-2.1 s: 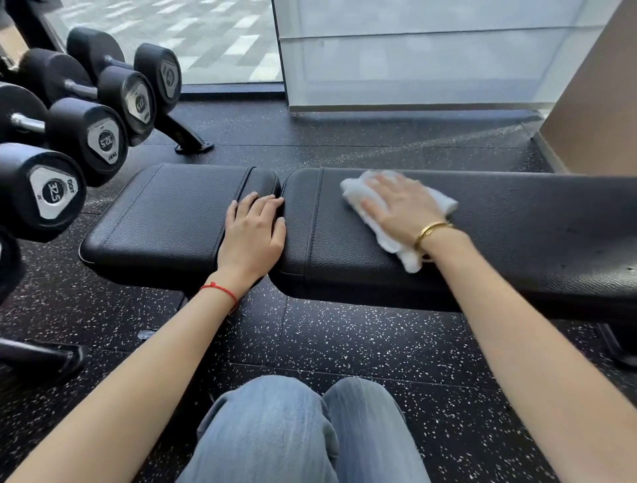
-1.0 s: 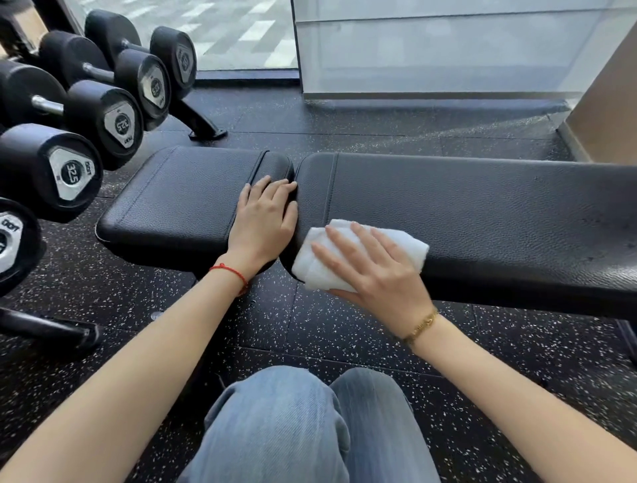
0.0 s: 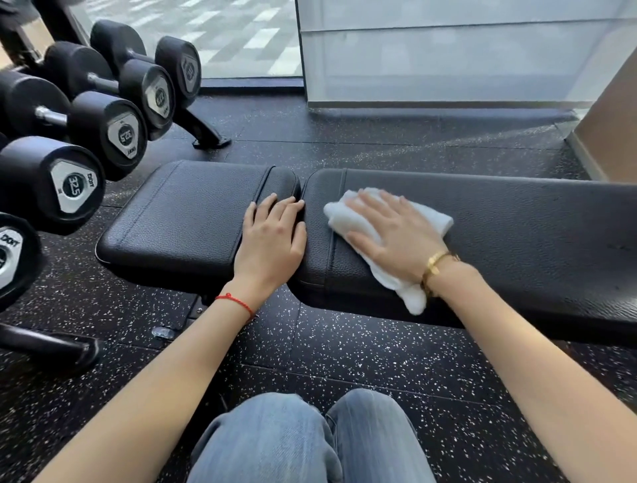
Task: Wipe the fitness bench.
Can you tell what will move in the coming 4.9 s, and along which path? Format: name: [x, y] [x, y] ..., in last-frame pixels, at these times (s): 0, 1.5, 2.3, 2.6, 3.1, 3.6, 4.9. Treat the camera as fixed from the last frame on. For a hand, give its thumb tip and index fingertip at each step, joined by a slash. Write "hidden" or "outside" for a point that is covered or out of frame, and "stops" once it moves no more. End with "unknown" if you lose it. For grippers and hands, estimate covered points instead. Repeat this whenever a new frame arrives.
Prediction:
white cleaning cloth: [388, 237] [451, 294] [529, 248] [502, 253] [524, 213] [571, 218] [619, 310]
left hand: [300, 224]/[300, 203] [352, 237]/[354, 219] [386, 225]/[383, 197] [415, 233]/[408, 205] [446, 237]/[433, 212] stops
right hand: [352, 229]/[351, 196] [413, 317]/[418, 264] [494, 222]/[502, 196] [468, 234]/[466, 204] [492, 197]/[487, 174] [538, 206]/[527, 178] [575, 340]/[575, 284]

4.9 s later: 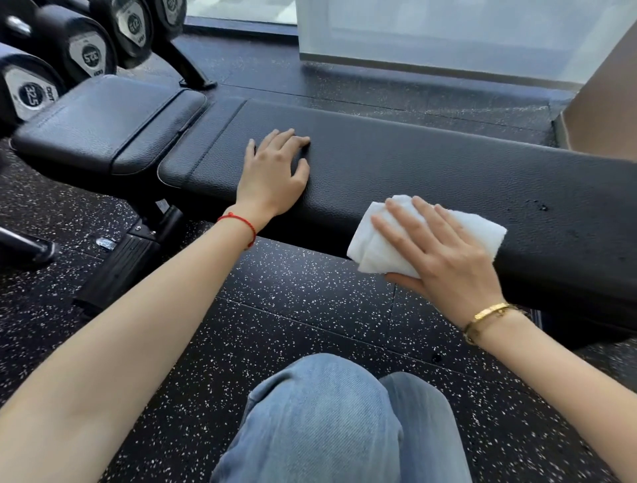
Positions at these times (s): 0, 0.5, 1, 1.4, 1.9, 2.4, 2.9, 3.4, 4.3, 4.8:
white cleaning cloth: [423, 237] [420, 234] [430, 213] [452, 191] [483, 171] [484, 260] [463, 255] [466, 188] [557, 208] [554, 226]
left hand: [302, 160]/[305, 138] [302, 161]/[305, 138] [328, 166]/[329, 145] [380, 178]/[380, 153] stops
right hand: [388, 262]/[389, 208] [384, 238]/[394, 184] [406, 193]/[406, 162] [426, 171]/[433, 145] [455, 152]/[462, 129] [437, 279]/[443, 230] [417, 267]/[428, 211] [442, 166]/[452, 140] [531, 181]/[542, 155] [532, 199]/[537, 167]

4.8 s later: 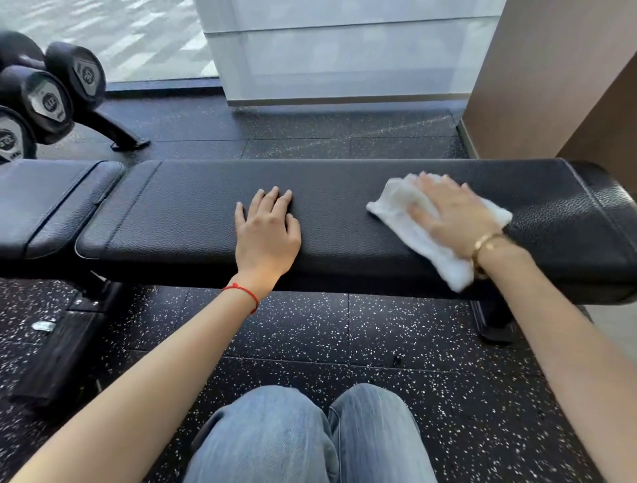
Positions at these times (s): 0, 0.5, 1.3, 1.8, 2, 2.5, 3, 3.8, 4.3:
white cleaning cloth: [438, 223] [436, 249] [485, 250] [490, 198] [538, 245] [572, 257] [595, 272] [517, 270] [548, 207]
left hand: [287, 214]/[286, 191] [287, 213]/[285, 192] [402, 209]/[398, 184] [416, 215]/[406, 192] [415, 214]/[406, 192] [414, 214]/[408, 191] [413, 213]/[406, 190] [412, 213]/[404, 190] [421, 214]/[407, 192]
right hand: [414, 205]/[415, 177] [409, 239]/[408, 207] [464, 229]/[470, 200] [471, 184]/[464, 161] [514, 232]/[499, 201] [547, 256]/[517, 217] [548, 296]/[553, 247] [480, 293]/[488, 242] [530, 184]/[527, 161]

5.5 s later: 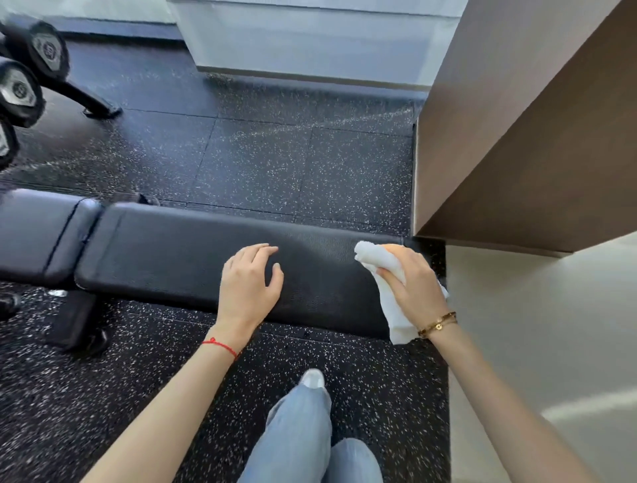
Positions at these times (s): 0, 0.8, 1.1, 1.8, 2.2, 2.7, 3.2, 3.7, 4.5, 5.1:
white cleaning cloth: [396, 288] outside outside outside outside [120, 18] [221, 166] [298, 224] [316, 227] [316, 232]
left hand: [275, 267]/[273, 251] [436, 30]/[407, 0] outside outside outside [212, 133]/[198, 157] [326, 205]/[323, 219] [368, 247]/[366, 261] [375, 254]/[374, 268] [378, 254]/[375, 269]
right hand: [379, 268]/[378, 250] outside outside outside outside [125, 33]/[97, 64] [235, 173]/[227, 195] [312, 225]/[312, 244] [333, 230]/[339, 237] [333, 235]/[337, 240]

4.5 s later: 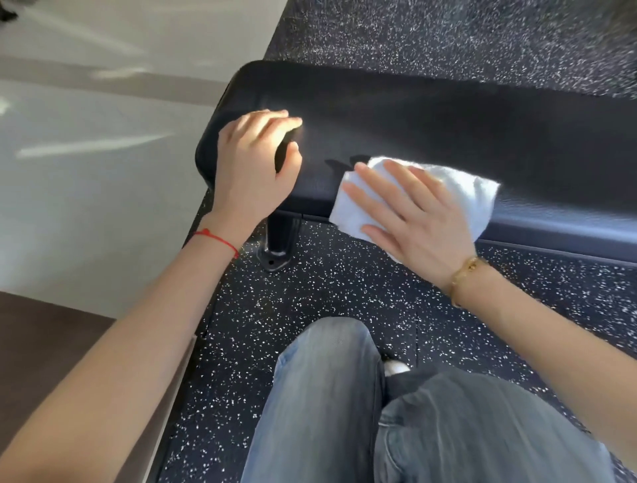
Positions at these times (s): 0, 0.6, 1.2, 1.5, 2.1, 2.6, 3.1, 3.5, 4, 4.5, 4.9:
white cleaning cloth: [410, 205] [407, 201] [431, 198] [488, 212] [473, 206] [468, 206] [454, 203] [456, 203] [458, 207] [575, 228] outside
left hand: [287, 138]/[294, 120] [283, 139]/[292, 119] [287, 141]/[294, 122] [336, 144]/[342, 129] [357, 146]/[363, 129] [357, 146]/[363, 130] [355, 144]/[361, 129] [355, 146]/[360, 130] [355, 146]/[361, 131] [446, 153]/[445, 138] [532, 166]/[521, 146]
right hand: [368, 217]/[360, 175] [363, 215]/[365, 167] [378, 211]/[387, 160] [429, 226]/[443, 175] [415, 222]/[425, 168] [411, 222]/[420, 167] [399, 221]/[409, 167] [401, 220]/[418, 165] [409, 222]/[422, 168] [508, 236]/[535, 182] [582, 246]/[616, 191]

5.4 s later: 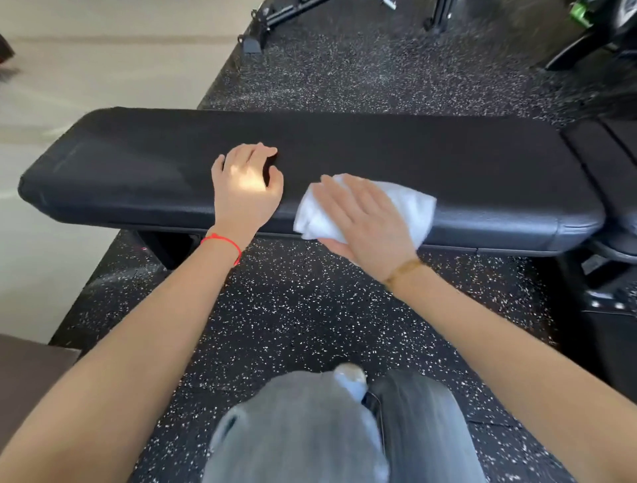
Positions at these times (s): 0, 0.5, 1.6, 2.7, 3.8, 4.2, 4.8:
white cleaning cloth: [363, 212] [366, 210] [413, 218] [537, 231] [581, 199] outside outside
left hand: [267, 166]/[270, 152] [267, 165]/[270, 152] [269, 168]/[270, 153] [366, 171]/[363, 156] [466, 154]/[467, 139] [569, 174]/[553, 150] [563, 173]/[554, 148]
right hand: [325, 231]/[326, 182] [327, 221]/[332, 179] [371, 236]/[374, 191] [478, 238]/[499, 191] [538, 189]/[536, 163] outside outside

